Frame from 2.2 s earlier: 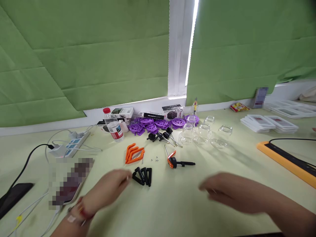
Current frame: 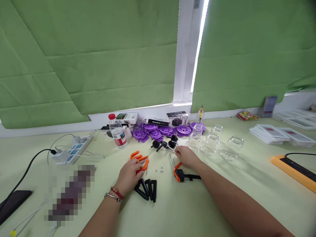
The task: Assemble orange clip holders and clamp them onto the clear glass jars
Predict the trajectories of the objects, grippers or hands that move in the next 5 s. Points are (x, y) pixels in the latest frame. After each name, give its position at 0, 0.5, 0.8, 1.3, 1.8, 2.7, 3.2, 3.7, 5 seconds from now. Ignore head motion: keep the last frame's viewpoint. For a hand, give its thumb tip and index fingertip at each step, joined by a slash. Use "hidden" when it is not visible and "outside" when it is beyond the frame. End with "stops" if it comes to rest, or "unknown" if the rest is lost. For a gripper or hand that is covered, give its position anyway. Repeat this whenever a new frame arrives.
black round head with metal rod: (163, 144) (157, 143) (144, 166) (165, 182) (139, 162) (147, 168) (160, 179) (157, 180) (140, 162)
orange angled lever: (144, 164) (136, 157) (139, 162) (167, 162) (183, 157) (175, 164) (167, 176) (163, 177) (144, 157)
thin metal pin: (147, 170) (147, 170) hidden hidden hidden hidden hidden hidden (155, 157)
left hand: (144, 171)/(144, 173) (140, 160)/(135, 164) (137, 154)/(144, 153) (175, 198)/(170, 182) (150, 164)/(145, 159) (160, 171)/(154, 164) (164, 179)/(165, 170) (155, 164)/(163, 176) (136, 153)/(144, 156)
right hand: (177, 153)/(177, 156) (173, 152)/(173, 154) (166, 166)/(166, 169) (165, 164)/(165, 168) (180, 150)/(177, 151) (172, 157)/(168, 158) (165, 172)/(158, 173) (165, 177)/(156, 177) (160, 154)/(156, 154)

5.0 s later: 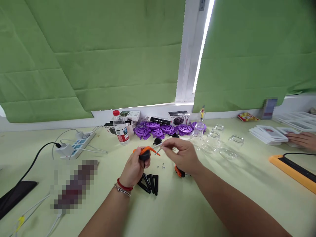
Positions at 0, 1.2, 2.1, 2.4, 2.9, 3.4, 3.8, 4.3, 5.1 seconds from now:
black round head with metal rod: (145, 155) (163, 171) (165, 175) (165, 174) (159, 165) (160, 164) (153, 155) (143, 150) (146, 154)
orange angled lever: (149, 149) (170, 166) (171, 169) (172, 169) (167, 162) (155, 162) (151, 147) (142, 144) (146, 146)
black plastic handle: (157, 184) (157, 184) (157, 184) (157, 184) (157, 184) (157, 184) (157, 184) (160, 182) (163, 164)
thin metal pin: (159, 150) (163, 159) (165, 161) (165, 161) hidden hidden hidden hidden hidden
left hand: (141, 146)/(148, 150) (161, 160)/(166, 169) (163, 162)/(169, 168) (162, 161)/(169, 166) (156, 154)/(162, 158) (156, 154)/(162, 157) (150, 151)/(153, 145) (140, 148)/(143, 146) (143, 150)/(146, 148)
right hand: (164, 148)/(161, 147) (165, 153)/(167, 153) (166, 156)/(168, 156) (167, 155)/(169, 155) (161, 170)/(155, 163) (161, 164)/(156, 162) (163, 156)/(163, 154) (161, 180)/(159, 172) (163, 166)/(160, 164)

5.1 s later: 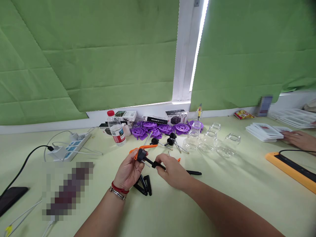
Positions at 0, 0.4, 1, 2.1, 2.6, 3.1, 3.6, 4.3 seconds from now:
black round head with metal rod: (142, 155) (142, 155) (141, 159) (150, 154) (147, 154) (149, 155) (142, 152) (145, 157)
orange angled lever: (142, 147) (142, 147) (141, 154) hidden hidden hidden (146, 154) hidden
black plastic handle: (159, 165) (157, 166) (149, 174) (158, 175) (154, 171) (155, 170) (148, 167) (151, 171)
left hand: (138, 151)/(142, 149) (139, 151)/(141, 149) (134, 156)/(139, 157) (163, 184)/(151, 147) (155, 176)/(149, 147) (159, 176)/(150, 146) (155, 170)/(143, 142) (158, 177)/(146, 145)
right hand: (159, 168)/(156, 166) (157, 167)/(153, 168) (146, 175)/(146, 173) (154, 167)/(151, 161) (152, 172)/(150, 161) (151, 168)/(150, 159) (176, 169)/(173, 168) (166, 164)/(164, 167)

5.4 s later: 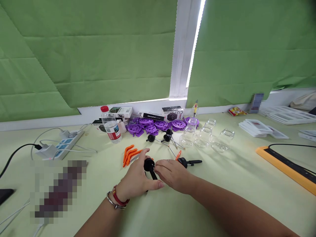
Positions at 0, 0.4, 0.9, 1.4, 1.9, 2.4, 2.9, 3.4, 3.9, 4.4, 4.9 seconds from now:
black round head with metal rod: (149, 165) (149, 166) (150, 168) (151, 169) (151, 170) (151, 170) (151, 171) (152, 173) (152, 171) (148, 168) (148, 167)
black plastic handle: (154, 176) (154, 177) (155, 179) (155, 179) (155, 180) (155, 180) (155, 180) (156, 182) (156, 181) (152, 176) (152, 176)
left hand: (162, 184)/(151, 149) (163, 186)/(152, 150) (164, 189)/(153, 151) (165, 190)/(155, 152) (164, 191)/(156, 154) (164, 192)/(156, 154) (164, 192)/(157, 156) (165, 194)/(158, 157) (165, 193)/(157, 155) (160, 185)/(151, 152) (159, 185)/(150, 152)
right hand: (159, 173)/(152, 172) (160, 173)/(155, 173) (161, 175)/(156, 175) (160, 174)/(155, 174) (158, 176)/(153, 173) (160, 176)/(154, 176) (158, 179)/(154, 177) (158, 180)/(153, 175) (157, 179)/(157, 177) (157, 180)/(157, 174) (157, 179)/(155, 173)

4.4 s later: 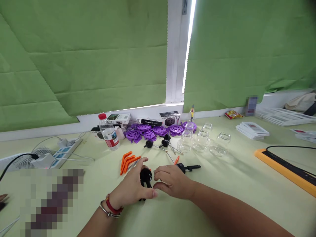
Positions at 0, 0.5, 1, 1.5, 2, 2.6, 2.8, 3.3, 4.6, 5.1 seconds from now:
black round head with metal rod: (145, 174) (144, 174) (144, 173) (144, 173) (143, 164) (159, 148) (155, 155) (159, 162) stops
orange angled lever: hidden hidden hidden hidden hidden (163, 145) (159, 151) (161, 155) stops
black plastic handle: (149, 184) (149, 183) (148, 183) (148, 183) (154, 179) (177, 153) (169, 158) (171, 162) stops
left hand: (156, 193)/(148, 159) (156, 193)/(147, 158) (156, 192)/(147, 158) (156, 191)/(148, 157) (152, 184)/(143, 151) (137, 157)/(120, 143) (125, 154)/(113, 144) (125, 157)/(117, 145) (135, 161)/(136, 162) (132, 159)/(131, 156)
right hand: (153, 187)/(154, 181) (154, 186)/(153, 180) (155, 186)/(154, 180) (155, 186)/(153, 181) (153, 174)/(149, 189) (176, 155)/(179, 161) (171, 161)/(174, 166) (176, 164)/(177, 165) (171, 151)/(169, 151) (168, 144)/(165, 143)

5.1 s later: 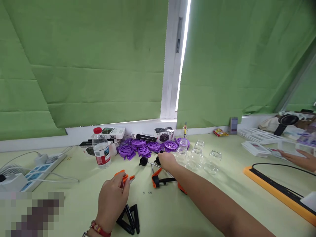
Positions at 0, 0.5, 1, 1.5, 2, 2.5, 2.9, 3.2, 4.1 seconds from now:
black round head with metal rod: (159, 160) (151, 155) (96, 176) (95, 177) (108, 180) (137, 183) (142, 185) (147, 192) (115, 177)
orange angled lever: hidden hidden (123, 183) (123, 183) (143, 157) (163, 168) (165, 172) (155, 186) (117, 168)
left hand: (127, 179)/(126, 175) (122, 171)/(122, 171) (93, 169)/(93, 174) (92, 170)/(92, 177) (108, 171)/(110, 173) (140, 177)/(140, 174) (146, 186)/(146, 177) (153, 197)/(152, 182) (112, 168)/(116, 167)
right hand: (164, 161)/(161, 159) (159, 157)/(154, 154) (131, 172)/(129, 168) (132, 177)/(133, 179) (151, 163)/(149, 165) (167, 179)/(169, 181) (167, 184)/(169, 184) (163, 196)/(162, 192) (145, 191)/(137, 193)

